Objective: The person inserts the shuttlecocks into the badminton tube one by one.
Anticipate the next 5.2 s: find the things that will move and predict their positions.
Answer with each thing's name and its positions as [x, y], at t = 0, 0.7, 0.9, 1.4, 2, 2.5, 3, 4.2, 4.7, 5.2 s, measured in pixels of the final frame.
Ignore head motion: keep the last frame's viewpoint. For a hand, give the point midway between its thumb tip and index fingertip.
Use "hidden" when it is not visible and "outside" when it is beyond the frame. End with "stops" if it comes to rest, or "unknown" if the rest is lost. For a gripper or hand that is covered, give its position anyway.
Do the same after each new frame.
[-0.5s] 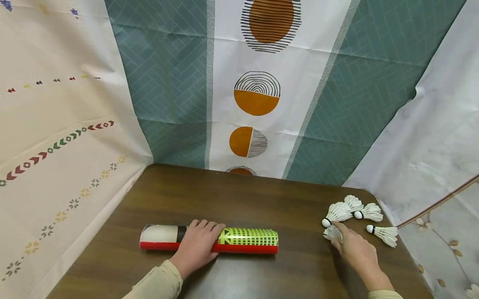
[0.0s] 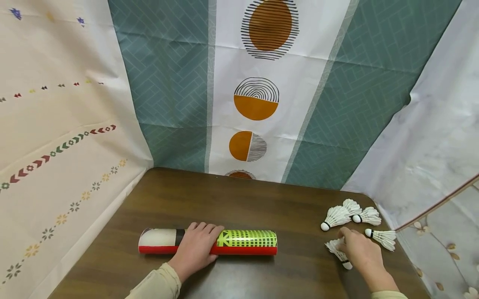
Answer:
red and green badminton tube: [208, 242] [208, 243] [209, 243] [215, 240] [216, 240] [219, 238] [219, 239] [218, 242] stops
white feather shuttlecock: [338, 252] [337, 239] [328, 245] [293, 241] [288, 237] hidden hidden hidden hidden hidden
white feather shuttlecock: [333, 218] [333, 218] [333, 218] [333, 218] [333, 218] [333, 218] [333, 218] [333, 218] [326, 219] [314, 227]
white feather shuttlecock: [344, 214] [344, 214] [344, 214] [344, 214] [344, 214] [344, 214] [344, 214] [344, 214] [334, 214] [324, 230]
left hand: [219, 243] [218, 243] [219, 243] [224, 240] [225, 240] [228, 239] [228, 240] [227, 243] stops
right hand: [336, 243] [341, 241] [336, 241] [302, 242] [284, 243] [281, 244] [281, 246] [325, 223] [331, 218] [321, 225]

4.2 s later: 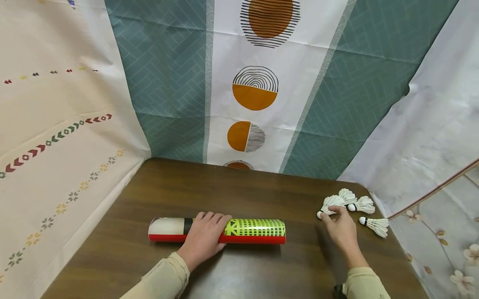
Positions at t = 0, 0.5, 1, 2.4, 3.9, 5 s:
white feather shuttlecock: [328, 207] [322, 209] [310, 216] [322, 219] [321, 218] [291, 223]
white feather shuttlecock: [338, 202] [330, 204] [320, 219] [287, 229] hidden hidden
right hand: [321, 213] [327, 207] [317, 215] [286, 233] [312, 219] [297, 221]

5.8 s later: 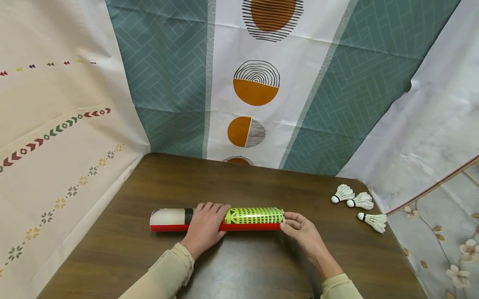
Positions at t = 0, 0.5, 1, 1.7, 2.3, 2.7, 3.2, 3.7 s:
white feather shuttlecock: [373, 221] [373, 221] [373, 221] [373, 221] [369, 215] [371, 214] [330, 217] [296, 220]
right hand: [280, 220] [281, 216] [289, 215] [339, 208] [374, 205] [374, 214] [332, 214] [292, 219]

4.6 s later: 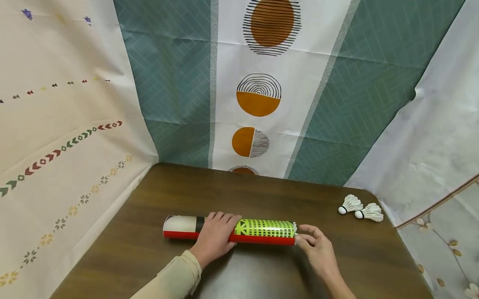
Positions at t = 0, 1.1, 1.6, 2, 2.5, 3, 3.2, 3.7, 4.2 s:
white feather shuttlecock: [350, 204] [350, 204] [350, 204] [348, 205] [330, 211] [309, 225] [302, 231] [298, 233] [297, 234]

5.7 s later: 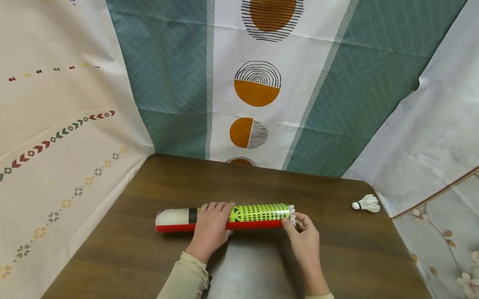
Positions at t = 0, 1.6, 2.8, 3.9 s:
white feather shuttlecock: [367, 203] [353, 202] [292, 214] hidden
right hand: [285, 217] [360, 200] [285, 219] [294, 216]

